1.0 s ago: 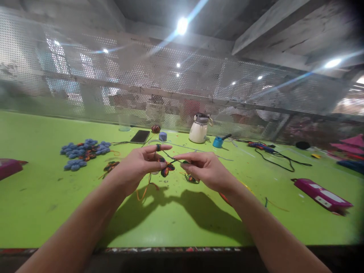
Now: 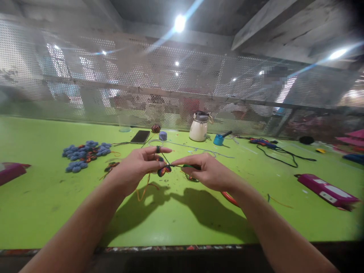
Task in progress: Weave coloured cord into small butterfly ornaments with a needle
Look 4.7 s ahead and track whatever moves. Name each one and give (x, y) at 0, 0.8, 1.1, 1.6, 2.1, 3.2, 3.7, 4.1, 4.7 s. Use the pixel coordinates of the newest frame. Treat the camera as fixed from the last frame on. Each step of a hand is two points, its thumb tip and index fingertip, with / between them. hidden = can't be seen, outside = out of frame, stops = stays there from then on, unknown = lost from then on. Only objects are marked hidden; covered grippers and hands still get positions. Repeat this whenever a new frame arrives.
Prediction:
dark and orange cord butterfly ornament: (164, 170) (169, 159) (166, 160) (159, 159) (166, 164) (165, 170) (167, 169) (166, 174) (165, 167)
green-handled crochet needle: (187, 166) (185, 171) (186, 163) (186, 163) (183, 159) (180, 162) (186, 171) (178, 167) (181, 160)
left hand: (169, 163)/(172, 151) (173, 159)/(171, 142) (168, 156)/(166, 140) (161, 153)/(156, 153) (169, 160)/(166, 137) (171, 162)/(168, 140) (174, 164)/(172, 144) (172, 169)/(171, 145) (168, 160)/(169, 140)
right hand: (185, 170)/(170, 166) (173, 162)/(171, 159) (178, 162)/(168, 156) (179, 165)/(167, 158) (178, 162)/(171, 153) (175, 166)/(168, 159) (174, 163)/(172, 159) (170, 169)/(169, 165) (175, 163)/(172, 159)

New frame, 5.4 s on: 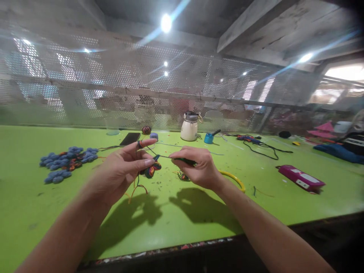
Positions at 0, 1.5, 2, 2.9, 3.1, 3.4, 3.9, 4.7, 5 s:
dark and orange cord butterfly ornament: (151, 169) (163, 172) (161, 169) (158, 166) (158, 167) (157, 169) (157, 169) (161, 164) (156, 163)
green-handled crochet needle: (181, 159) (176, 170) (174, 171) (173, 158) (175, 160) (180, 163) (180, 164) (177, 171) (178, 163)
left hand: (156, 160)/(156, 141) (165, 167)/(152, 133) (157, 168)/(164, 137) (159, 160)/(152, 138) (159, 160)/(153, 139) (160, 161)/(155, 140) (160, 162)/(153, 139) (165, 161)/(146, 129) (155, 157)/(149, 134)
right hand: (175, 160)/(168, 161) (167, 161)/(166, 161) (165, 165)/(162, 161) (171, 162)/(163, 156) (175, 165)/(164, 161) (178, 167)/(162, 164) (178, 167)/(161, 164) (166, 163)/(162, 160) (173, 163)/(159, 157)

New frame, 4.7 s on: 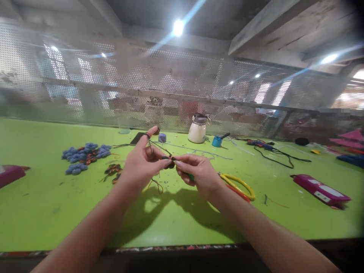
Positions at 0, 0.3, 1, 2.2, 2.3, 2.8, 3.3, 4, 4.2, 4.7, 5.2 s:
green-handled crochet needle: (185, 171) (186, 163) (181, 160) (179, 161) (179, 161) (187, 171) (184, 158) (192, 158) (192, 159) (181, 161) (182, 164)
left hand: (174, 161)/(157, 130) (164, 157)/(159, 134) (169, 160)/(171, 148) (170, 161)/(173, 148) (169, 162)/(172, 147) (174, 161)/(180, 153) (169, 159)/(168, 146) (165, 159)/(163, 152) (166, 158)/(163, 155) (172, 161)/(162, 134) (168, 167)/(176, 142)
right hand: (175, 163)/(171, 160) (181, 164)/(168, 157) (178, 164)/(169, 155) (176, 166)/(170, 157) (176, 166)/(169, 157) (177, 162)/(172, 156) (180, 161)/(175, 152) (186, 162)/(179, 158) (184, 163)/(179, 159) (181, 163)/(177, 159) (176, 165)/(169, 156)

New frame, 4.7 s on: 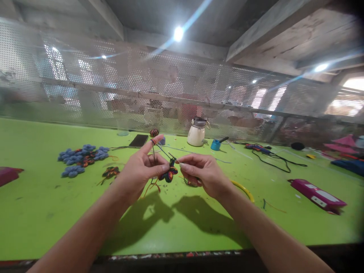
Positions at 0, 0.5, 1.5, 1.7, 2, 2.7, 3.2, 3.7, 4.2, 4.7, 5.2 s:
dark and orange cord butterfly ornament: (169, 174) (170, 172) (168, 173) (168, 173) (167, 174) (171, 164) (164, 168) (161, 169) (165, 170) (166, 172) (165, 173)
green-handled crochet needle: (181, 165) (182, 168) (194, 168) (195, 171) (193, 171) (183, 176) (186, 170) (186, 170) (182, 165) stops
left hand: (173, 165)/(162, 137) (168, 170)/(176, 146) (173, 168)/(173, 153) (173, 169)/(174, 155) (174, 169)/(174, 154) (170, 164)/(178, 152) (171, 164)/(168, 147) (166, 163)/(162, 161) (169, 168)/(167, 147) (171, 166)/(167, 149) (173, 165)/(169, 150)
right hand: (181, 167)/(177, 163) (175, 168)/(169, 159) (187, 172)/(174, 168) (190, 173)/(173, 170) (190, 172)/(172, 170) (174, 168)/(169, 165) (181, 168)/(167, 162) (180, 173)/(166, 168) (179, 170)/(168, 160) (178, 169)/(169, 159) (177, 170)/(169, 162)

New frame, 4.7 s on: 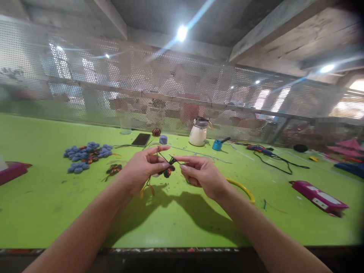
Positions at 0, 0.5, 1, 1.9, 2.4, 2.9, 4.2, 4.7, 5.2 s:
dark and orange cord butterfly ornament: (168, 170) (167, 172) (170, 172) (166, 170) (165, 167) (170, 175) (169, 169) (168, 176) (169, 180)
green-handled crochet needle: (182, 164) (182, 164) (180, 170) (193, 161) (194, 163) (183, 165) (183, 161) (191, 171) (191, 176)
left hand: (173, 165)/(170, 148) (176, 164)/(172, 149) (172, 172)/(182, 160) (171, 162)/(171, 145) (171, 160)/(165, 159) (178, 169)/(164, 136) (173, 163)/(169, 145) (174, 169)/(174, 152) (175, 174)/(176, 158)
right hand: (180, 167)/(171, 158) (179, 169)/(171, 160) (175, 172)/(170, 166) (186, 163)/(180, 160) (185, 166)/(181, 164) (180, 168)/(173, 160) (183, 167)/(174, 158) (190, 174)/(176, 171) (192, 177)/(174, 177)

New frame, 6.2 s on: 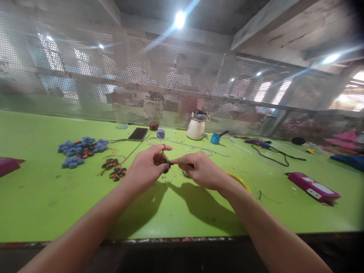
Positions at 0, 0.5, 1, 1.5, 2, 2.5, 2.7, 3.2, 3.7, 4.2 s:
dark and orange cord butterfly ornament: (167, 166) (163, 161) (156, 160) (162, 162) (161, 166) (167, 159) (165, 161) (160, 161) (159, 160) (165, 162)
green-handled crochet needle: (187, 165) (179, 159) (185, 163) (181, 158) (177, 161) (183, 167) (178, 156) (189, 155) (191, 155) (179, 157)
left hand: (171, 165)/(173, 151) (166, 155)/(163, 138) (160, 155)/(157, 151) (167, 158)/(164, 136) (170, 161)/(162, 132) (172, 154)/(162, 131) (169, 153)/(164, 135) (167, 153)/(162, 133) (166, 154)/(163, 137) (172, 158)/(170, 143)
right hand: (182, 168)/(168, 165) (174, 161)/(165, 155) (179, 165)/(163, 159) (177, 163)/(166, 154) (175, 166)/(165, 157) (174, 157)/(171, 151) (176, 158)/(171, 147) (181, 157)/(175, 153) (184, 157)/(177, 156) (178, 159)/(174, 156)

